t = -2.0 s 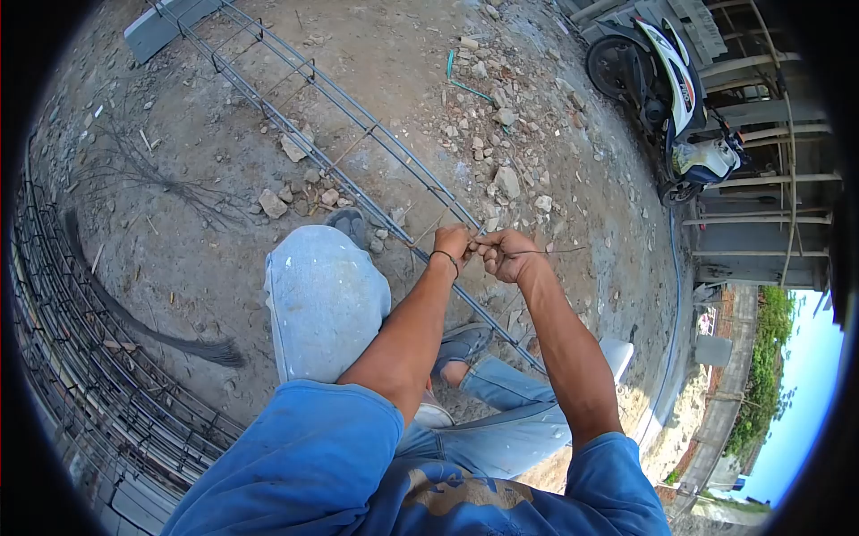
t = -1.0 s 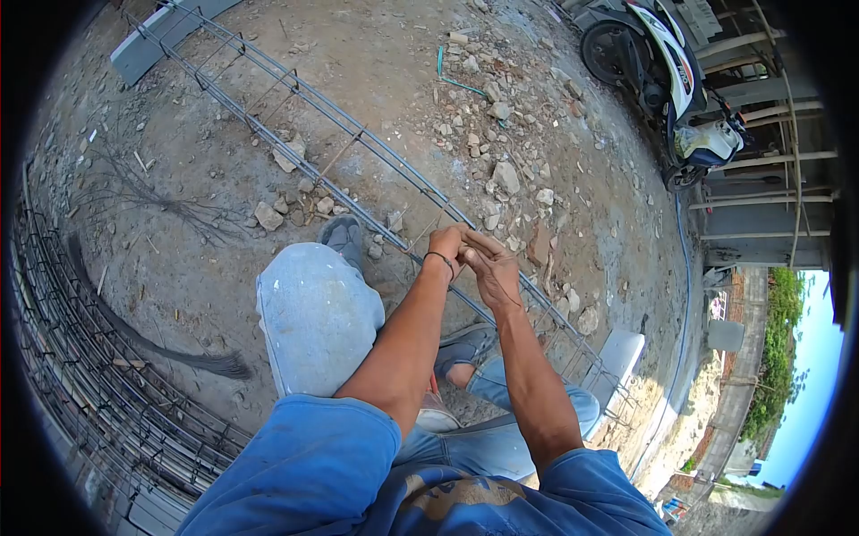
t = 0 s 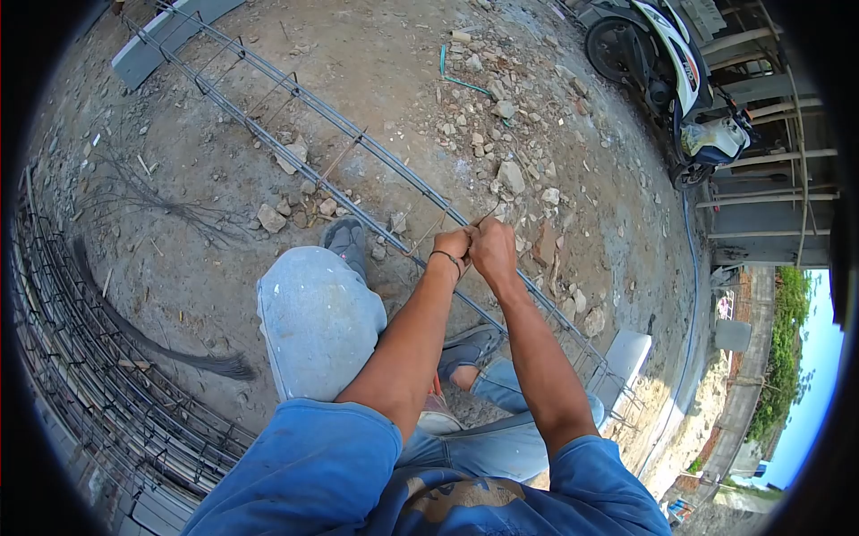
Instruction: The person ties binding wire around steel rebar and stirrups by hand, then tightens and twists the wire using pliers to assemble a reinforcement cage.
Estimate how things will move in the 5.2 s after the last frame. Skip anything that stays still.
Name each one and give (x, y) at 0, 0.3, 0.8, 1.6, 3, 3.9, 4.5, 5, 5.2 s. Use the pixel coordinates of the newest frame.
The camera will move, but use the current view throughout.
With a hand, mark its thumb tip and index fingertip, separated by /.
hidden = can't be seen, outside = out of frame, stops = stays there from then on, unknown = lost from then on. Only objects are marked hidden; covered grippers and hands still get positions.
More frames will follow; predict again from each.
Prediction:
thin piece of binding wire: (483, 220) (506, 229) (495, 225) (475, 219) (490, 216) (487, 213) (464, 229) (459, 224) (474, 222)
right hand: (469, 229)/(476, 233) (487, 228)/(488, 228) (501, 222)/(499, 225) (484, 223)/(486, 223) (497, 220)/(498, 220) (495, 225)/(495, 225) (494, 218)/(494, 218) (504, 220)/(503, 222) (509, 225)/(507, 226)

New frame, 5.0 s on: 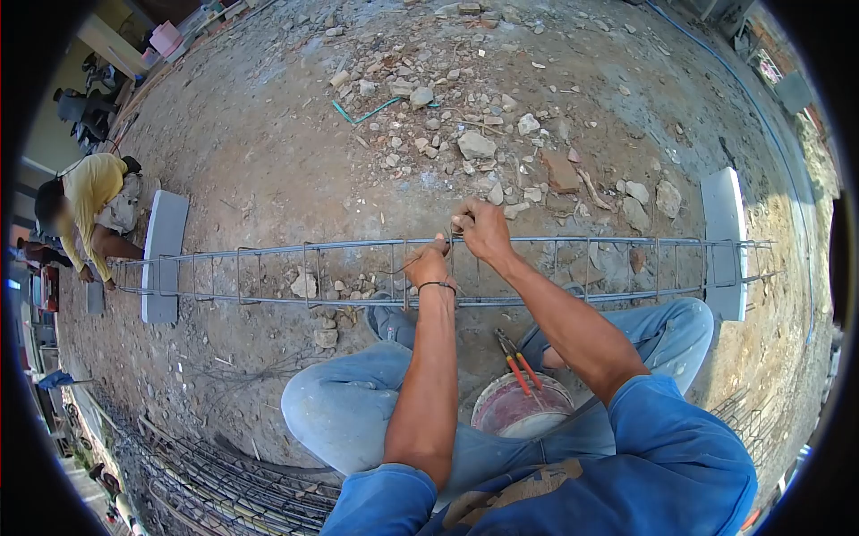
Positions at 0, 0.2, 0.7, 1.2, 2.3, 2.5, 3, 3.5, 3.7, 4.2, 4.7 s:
thin piece of binding wire: (424, 255) (435, 242) (434, 245) (438, 246) (437, 247) (438, 245) (435, 247) (453, 252) (456, 243) stops
left hand: (438, 235)/(439, 239) (444, 228)/(441, 232) (451, 231)/(441, 232) (454, 233)/(448, 240) (452, 233)/(447, 234) (451, 233)/(444, 236) (451, 234)/(444, 238) (451, 248)/(448, 254) (450, 249)/(441, 246) (448, 242)/(446, 247) (453, 236)/(451, 238)
right hand: (457, 218)/(459, 220) (460, 222)/(460, 223) (482, 248)/(481, 248) (463, 253)/(461, 250) (481, 233)/(483, 230) (473, 237)/(476, 237) (462, 233)/(463, 232) (461, 238)/(464, 237) (461, 239)/(462, 236) (468, 247)/(460, 242) (470, 239)/(459, 231)

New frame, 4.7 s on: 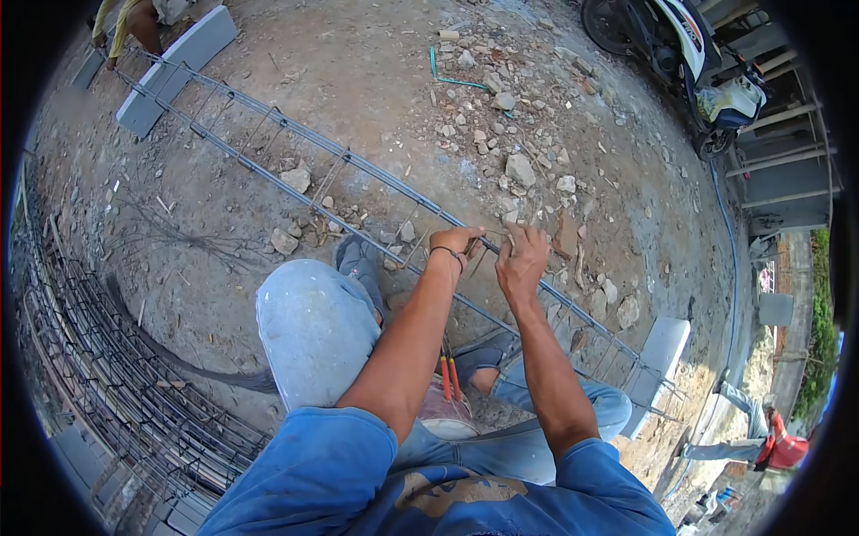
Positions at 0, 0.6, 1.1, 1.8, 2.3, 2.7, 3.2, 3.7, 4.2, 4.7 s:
pliers with red and yellow handles: (448, 367) (448, 367) (448, 367) (461, 367) (472, 367) (547, 241) (531, 225) (527, 225) (530, 231) (524, 240)
left hand: (481, 229)/(477, 229) (479, 229)/(472, 232) (478, 230)/(472, 230) (478, 229)/(475, 230) (476, 230)/(474, 230) (476, 229)/(474, 229) (474, 228)/(475, 230) (470, 221)/(468, 231) (465, 222)/(467, 232) (472, 226)/(473, 234)
right hand: (508, 241)/(504, 228) (496, 252)/(495, 249) (482, 221)/(487, 214) (437, 360)/(453, 352) (470, 373)/(481, 380) (563, 254)/(559, 221) (547, 233)/(534, 199) (543, 221)/(544, 212) (528, 240)/(537, 234) (514, 246)/(525, 246)

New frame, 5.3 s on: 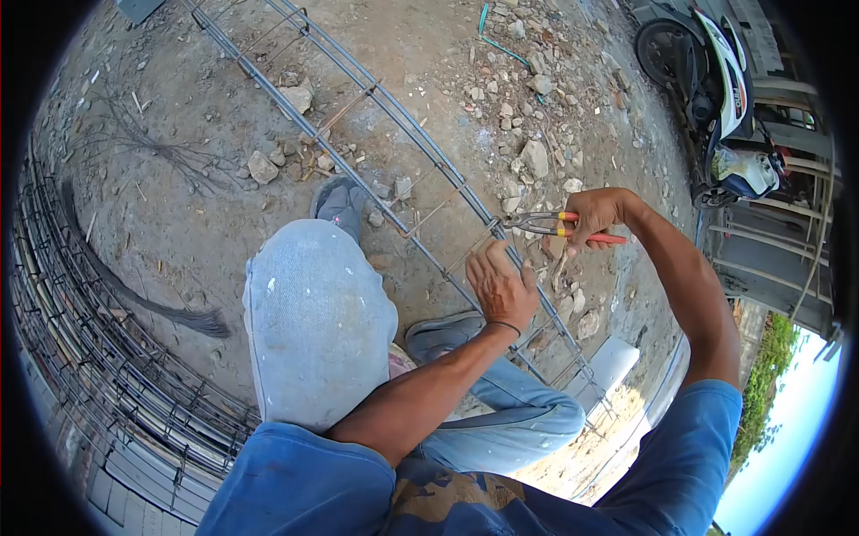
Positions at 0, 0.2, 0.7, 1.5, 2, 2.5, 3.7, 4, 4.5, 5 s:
pliers with red and yellow handles: (560, 224) (557, 225) (550, 211) (549, 216) (544, 217) (549, 225) (545, 229) (548, 235) (567, 234) (572, 367)
left hand: (523, 258)/(502, 237) (549, 243)/(519, 239) (529, 205)/(537, 206) (514, 197)/(531, 207) (514, 194)/(526, 207) (516, 189)/(529, 206) (503, 193)/(531, 208) (509, 196)/(537, 204) (553, 197)/(556, 210) (594, 329)/(595, 345)
right hand: (573, 253)/(576, 247) (578, 254)/(579, 245) (564, 215)/(567, 195) (570, 212)/(572, 198) (564, 222)/(559, 201) (557, 248)/(574, 250) (561, 244)/(562, 229) (559, 258)/(567, 256) (562, 244)/(558, 251) (569, 372)/(560, 365)

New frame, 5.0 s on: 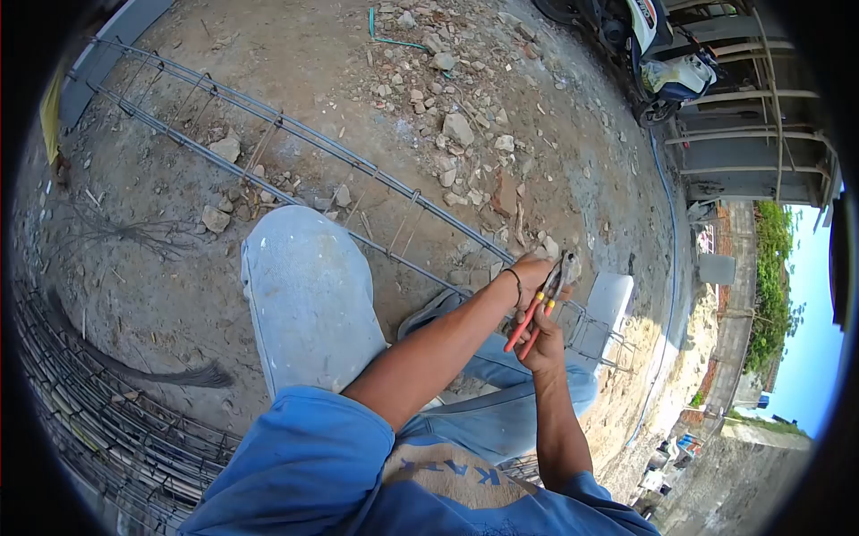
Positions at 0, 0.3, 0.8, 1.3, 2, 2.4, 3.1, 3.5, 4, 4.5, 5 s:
pliers with red and yellow handles: (544, 300) (572, 395) (591, 363) (576, 331) (586, 320) (584, 315) (580, 322) (569, 320) (570, 336) (563, 338) (563, 345)
thin piece of binding wire: hidden hidden (511, 246) (516, 284) (522, 290) (502, 278) (508, 281) (510, 279) (516, 274) (516, 273) (496, 285)
left hand: (555, 258)/(562, 273) (574, 349)/(578, 363) (528, 236)/(525, 236) (525, 280)/(523, 277) (527, 288)/(525, 290) (506, 278)/(503, 279) (512, 280)/(509, 281) (513, 281)/(511, 283) (520, 274)/(519, 276) (520, 273)/(517, 274) (496, 292)/(492, 292)
right hand: (543, 305)/(531, 302) (562, 411)/(554, 385) (585, 361)/(578, 362) (568, 336)/(581, 336) (576, 288)/(572, 288) (562, 292)/(559, 288) (570, 285)/(572, 285) (563, 324)/(567, 329) (571, 341)/(575, 338) (567, 345)/(568, 344) (567, 352)/(565, 353)

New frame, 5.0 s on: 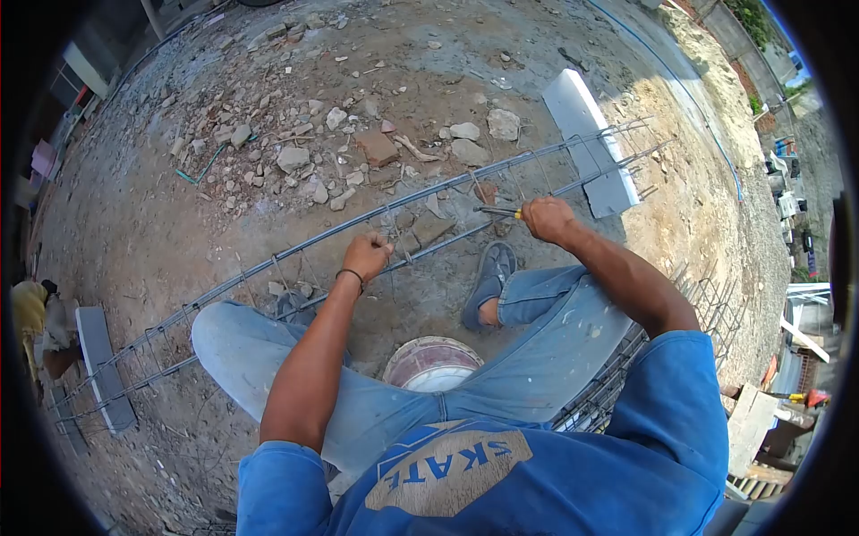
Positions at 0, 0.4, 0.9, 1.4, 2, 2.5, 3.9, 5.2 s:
pliers with red and yellow handles: (518, 214) (493, 229) (512, 215) (504, 198) (511, 181) stops
thin piece of binding wire: (385, 244) (404, 276) (402, 279) (401, 282) (371, 241) (392, 242) (379, 215) (377, 198)
left hand: (391, 249)/(388, 252) (404, 285)/(404, 280) (408, 280)/(405, 274) (407, 279)/(402, 274) (371, 228)/(374, 230) (375, 231)/(381, 234) (370, 204)/(372, 205) (385, 201)/(380, 199)
right hand: (530, 216)/(534, 216) (513, 230)/(516, 225) (524, 222)/(526, 222) (505, 208)/(516, 208) (453, 205)/(462, 203) (412, 257)/(411, 266) (386, 224)/(393, 225) (360, 191)/(365, 191)

